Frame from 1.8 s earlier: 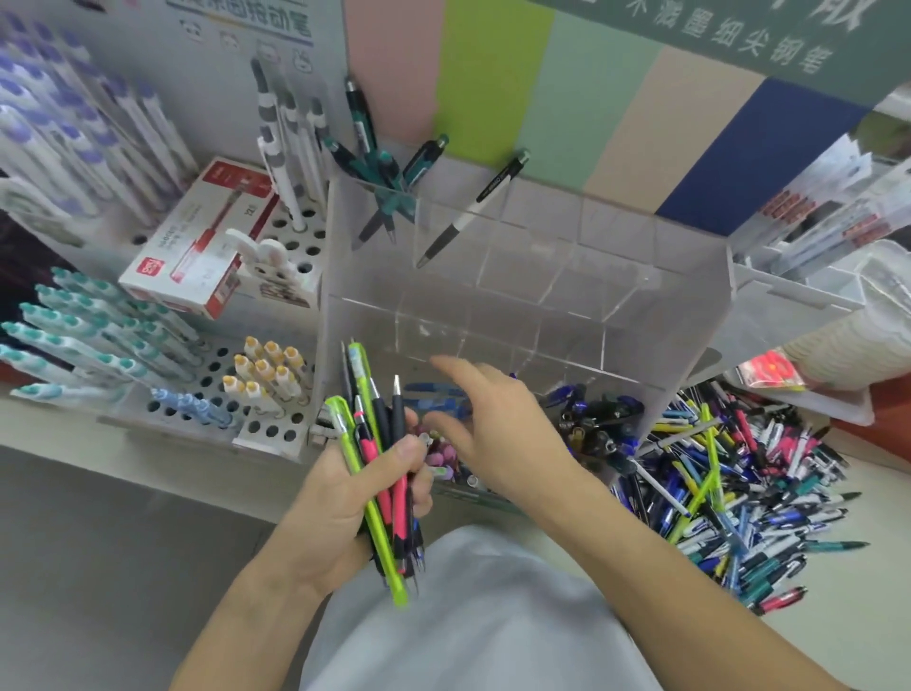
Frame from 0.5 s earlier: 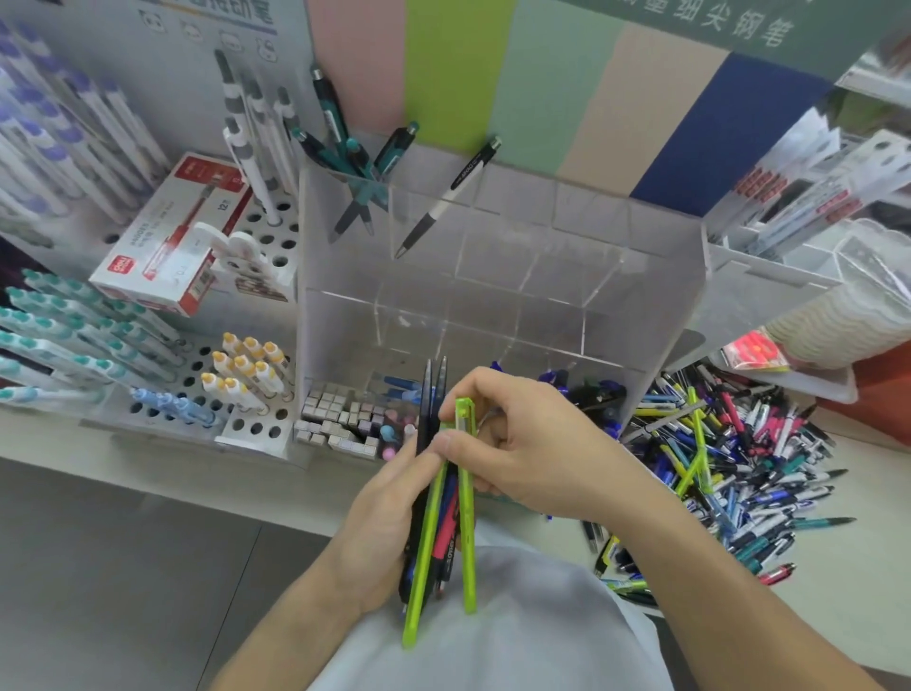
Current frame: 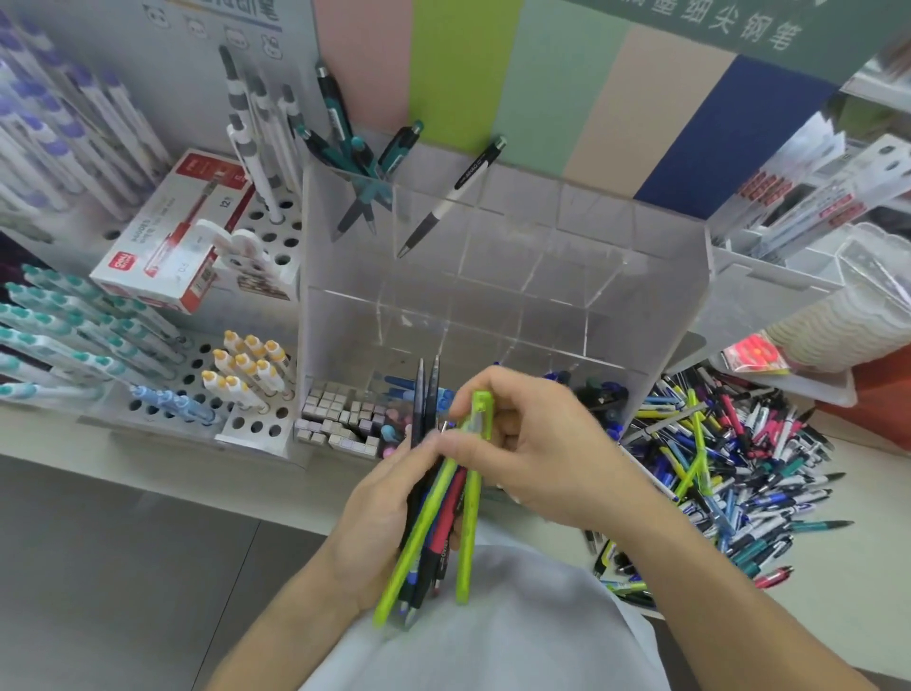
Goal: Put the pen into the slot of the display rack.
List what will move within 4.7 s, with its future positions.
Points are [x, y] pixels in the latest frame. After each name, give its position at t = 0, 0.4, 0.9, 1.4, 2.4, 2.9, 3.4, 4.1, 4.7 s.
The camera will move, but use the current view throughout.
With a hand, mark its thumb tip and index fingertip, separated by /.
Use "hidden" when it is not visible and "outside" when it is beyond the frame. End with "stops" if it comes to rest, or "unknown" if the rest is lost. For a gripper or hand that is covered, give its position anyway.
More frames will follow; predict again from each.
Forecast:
pair of lime green pens: [446, 513] [520, 377] [502, 379] [513, 404] stops
pair of slim black pens: [423, 435] [369, 436] [376, 434] [429, 434] [576, 413] [504, 536] [497, 478] [589, 288] [510, 310]
pair of red and black pens: [444, 520] [404, 501] [409, 499] [446, 531] [418, 520] [433, 508] [407, 421] [445, 446] [463, 457]
bunch of blue and black pens: [424, 541] [387, 500] [393, 498] [431, 517] [418, 498] [425, 491] [405, 427] [446, 449] [457, 466]
left hand: [451, 432]/[474, 439] [423, 439]/[431, 463] [428, 429]/[434, 460] [485, 464]/[485, 464] [478, 491]/[487, 455] [490, 458]/[476, 441] [458, 385]/[460, 377] [465, 381]/[471, 352] [457, 387]/[475, 407]
right hand: [437, 437]/[457, 424] [522, 357]/[531, 346] [493, 369]/[504, 354] [463, 402]/[453, 372] [657, 351]/[633, 349] [489, 500]/[499, 517] [476, 454]/[469, 481] [614, 292]/[611, 283] [482, 460]/[497, 430]

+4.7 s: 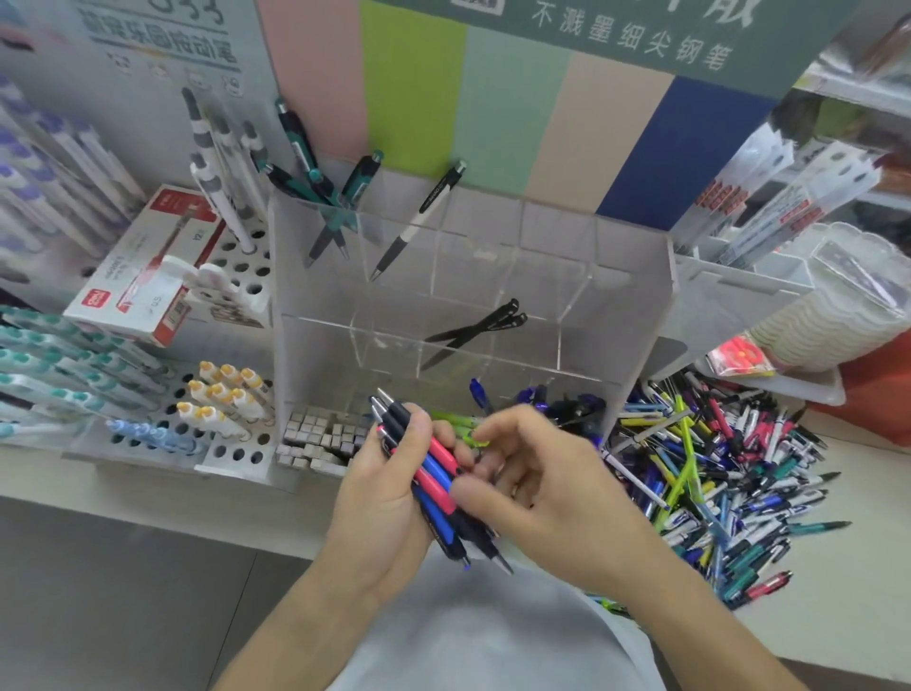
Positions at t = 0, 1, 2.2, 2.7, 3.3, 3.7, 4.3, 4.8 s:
pair of red and black pens: [438, 477] [482, 495] [536, 180] [496, 234] stops
bunch of blue and black pens: [430, 487] [439, 518] [433, 466] [437, 460] [446, 449] [435, 443] [548, 409] [495, 462]
yellow and black pen: hidden hidden [448, 492] [440, 478] [443, 464] [427, 443] [407, 454] [439, 461]
left hand: [428, 408]/[448, 427] [431, 399]/[451, 441] [484, 415]/[474, 383] [416, 369]/[453, 410] [427, 392]/[444, 379] [403, 386]/[429, 379] [427, 406]/[447, 385] [478, 423]/[502, 411]
right hand: [453, 481]/[468, 449] [514, 430]/[506, 429] [573, 148]/[575, 129] [458, 484]/[477, 434] [493, 456]/[477, 459] [454, 475]/[447, 463] [592, 433]/[569, 414] [525, 423]/[499, 422]

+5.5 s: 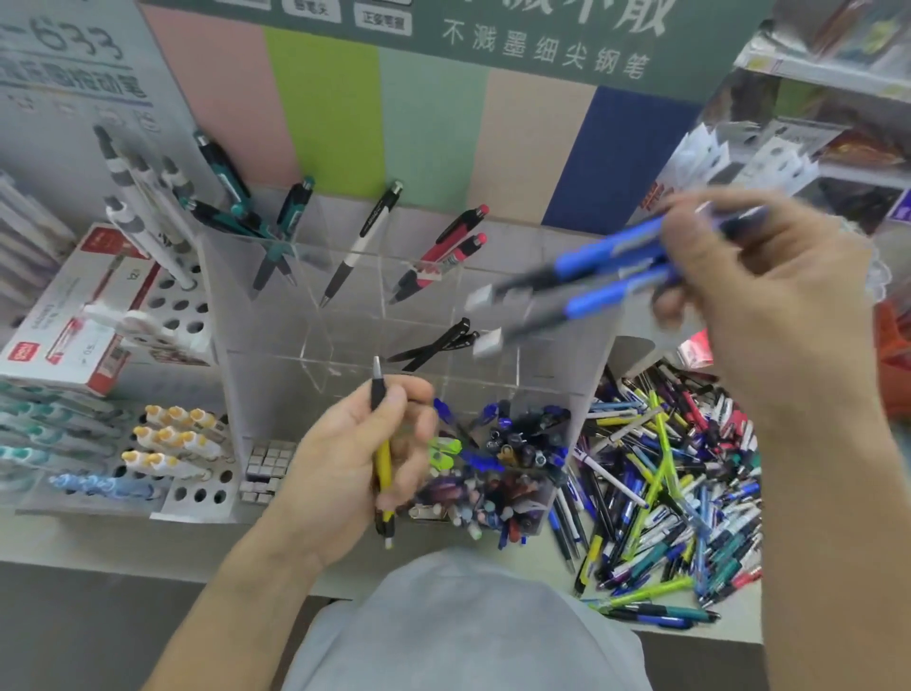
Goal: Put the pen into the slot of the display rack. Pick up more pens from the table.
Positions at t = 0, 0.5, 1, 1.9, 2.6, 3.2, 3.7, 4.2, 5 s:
bunch of blue and black pens: [612, 271] [516, 270] [516, 260] [568, 214] [512, 251] stops
yellow and black pen: [383, 453] [400, 428] [479, 354] [587, 256] stops
bunch of assorted pens: hidden hidden hidden [659, 570] [659, 570] [678, 550] [690, 552] [689, 545] [681, 513]
pair of lime green pens: hidden hidden hidden [651, 554] [651, 554] [652, 531] [659, 537] [660, 540] [653, 498]
left hand: [407, 393]/[436, 403] [399, 383]/[421, 377] [444, 369]/[429, 341] [564, 218]/[558, 191] [640, 527]/[620, 513] [645, 530]/[600, 492] [654, 531]/[620, 505] [690, 533]/[641, 521] [709, 500]/[609, 489]
right hand: [660, 219]/[658, 218] [537, 238]/[543, 208] [521, 360]/[514, 346] [671, 300]/[673, 284] [654, 618]/[651, 573] [674, 581]/[710, 519] [699, 564]/[756, 534] [705, 526]/[696, 548] [669, 510]/[690, 547]

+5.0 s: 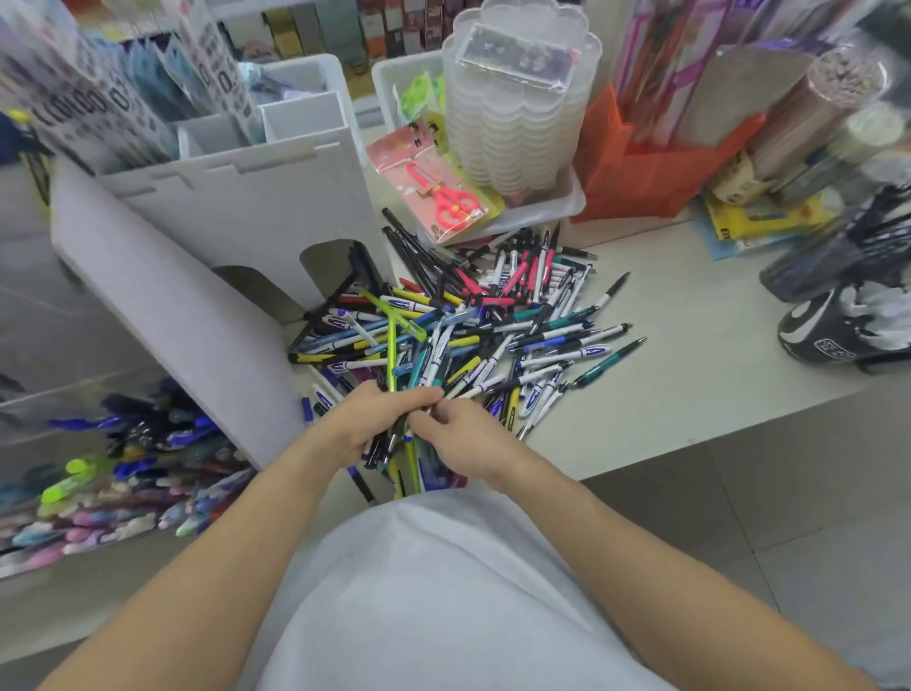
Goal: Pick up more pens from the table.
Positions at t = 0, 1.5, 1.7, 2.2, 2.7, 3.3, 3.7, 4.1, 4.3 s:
bunch of assorted pens: [416, 413] [375, 403] [384, 393] [452, 392] [473, 423] [473, 435] [429, 415] [390, 452] [367, 466]
pair of lime green pens: [399, 406] [369, 406] [379, 395] [438, 402] [459, 432] [451, 451] [418, 424] [403, 454] [386, 469]
bunch of white and blue pens: [434, 363] [391, 357] [403, 349] [469, 361] [487, 415] [492, 437] [440, 428] [387, 418] [359, 412]
left hand: [445, 387]/[400, 401] [401, 383]/[402, 378] [413, 379]/[417, 359] [482, 398]/[481, 382] [503, 467]/[504, 434] [513, 464]/[517, 436] [462, 427]/[455, 406] [451, 451]/[449, 429] [412, 434]/[430, 423]
right hand: [413, 412]/[434, 442] [402, 402]/[382, 384] [403, 382]/[418, 350] [426, 303]/[463, 237] [438, 352]/[459, 327] [451, 363]/[473, 309] [430, 357]/[431, 317] [386, 400]/[396, 367] [382, 407]/[391, 387]

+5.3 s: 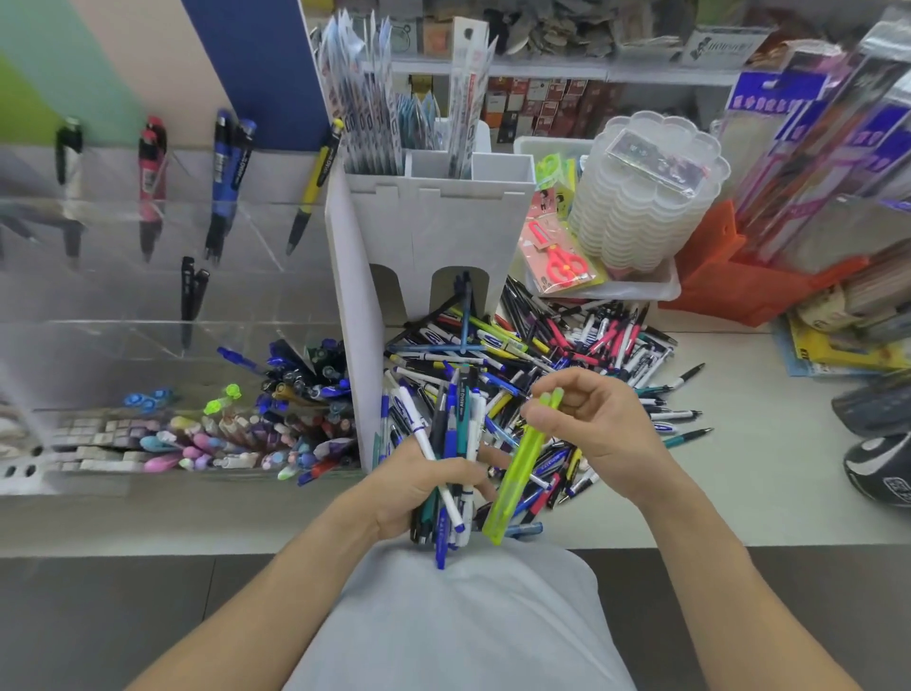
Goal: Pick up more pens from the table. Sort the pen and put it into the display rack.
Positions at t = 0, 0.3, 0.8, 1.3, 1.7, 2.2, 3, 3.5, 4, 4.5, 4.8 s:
bunch of assorted pens: [444, 463] [458, 450] [340, 401] [149, 457] [77, 512] [100, 476] [216, 483] [234, 476] [182, 469] [153, 454] [104, 459]
pair of lime green pens: [522, 466] [506, 447] [398, 369] [222, 304] [194, 359] [189, 378] [163, 375] stops
teal and black pen: [464, 427] [480, 412] [336, 351] [110, 403] [57, 473] [86, 424] [240, 400] [307, 332] [229, 216] outside outside
bunch of white and blue pens: [455, 459] [466, 447] [358, 404] [163, 453] [88, 507] [112, 470] [228, 478] [253, 474] [195, 464] [171, 451] [123, 453]
left hand: [489, 479]/[496, 457] [518, 459]/[505, 427] [414, 392]/[393, 372] [210, 409]/[198, 432] [133, 462]/[122, 485] [152, 431]/[142, 443] [261, 448]/[269, 435] [270, 477]/[289, 443] [235, 446]/[247, 442] [200, 422]/[209, 414] [138, 425]/[160, 413]
right hand: [529, 414]/[528, 394] [504, 379]/[524, 340] [430, 417]/[413, 387] [278, 326]/[260, 304] [195, 336]/[204, 331] [154, 391]/[148, 346] [208, 393]/[193, 347] [261, 268]/[254, 241] [230, 160]/[255, 117] outside/[14, 0] outside

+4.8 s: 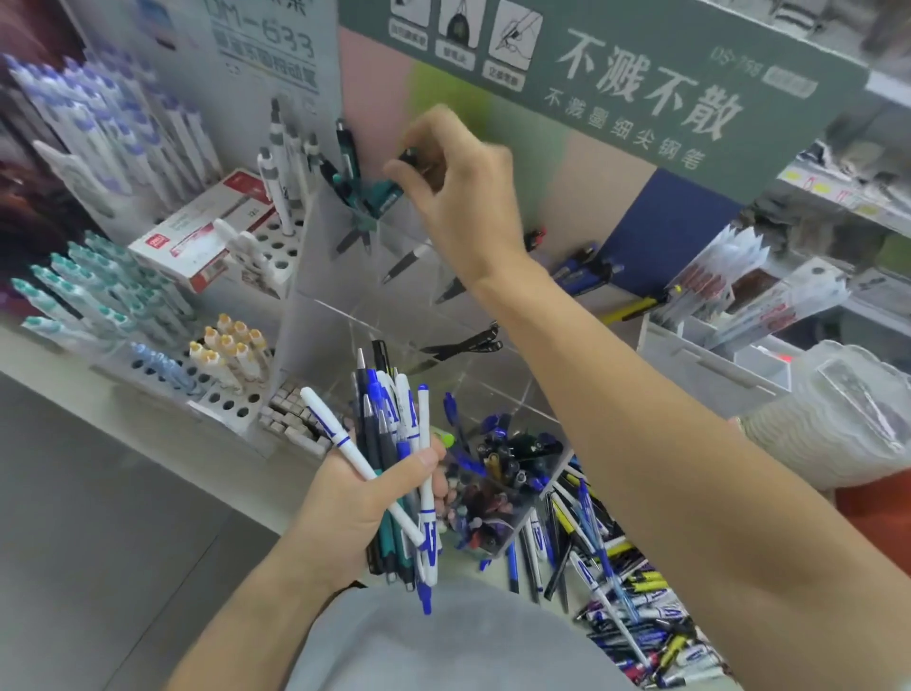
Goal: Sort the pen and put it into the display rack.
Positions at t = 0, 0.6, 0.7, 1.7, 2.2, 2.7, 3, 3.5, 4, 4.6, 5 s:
bunch of assorted pens: [390, 470] [365, 455] [365, 456] [475, 508] [504, 510] [529, 541] [529, 543] [537, 553] [525, 547] [514, 544] [493, 532]
teal and black pen: [384, 192] [352, 193] [359, 197] [377, 193] stops
bunch of white and blue pens: [406, 473] [380, 460] [380, 460] [633, 453] [542, 532] [570, 557] [570, 569] [590, 605] [625, 524] [607, 507] [595, 550]
left hand: [432, 458]/[439, 451] [404, 439]/[414, 436] [404, 437]/[414, 435] [524, 507]/[532, 507] [565, 513]/[553, 491] [575, 550]/[594, 532] [569, 547]/[590, 527] [591, 557]/[610, 542] [561, 555]/[559, 558] [595, 600]/[551, 551] [551, 532]/[538, 531]
right hand: [400, 169]/[420, 159] [346, 156]/[340, 107] [367, 160]/[356, 117] [651, 463]/[682, 478] [547, 521]/[565, 499] [579, 487]/[567, 440] [580, 501]/[570, 485] [573, 552]/[575, 571] [569, 477]/[569, 486] [572, 467]/[588, 487] [614, 475]/[598, 495]

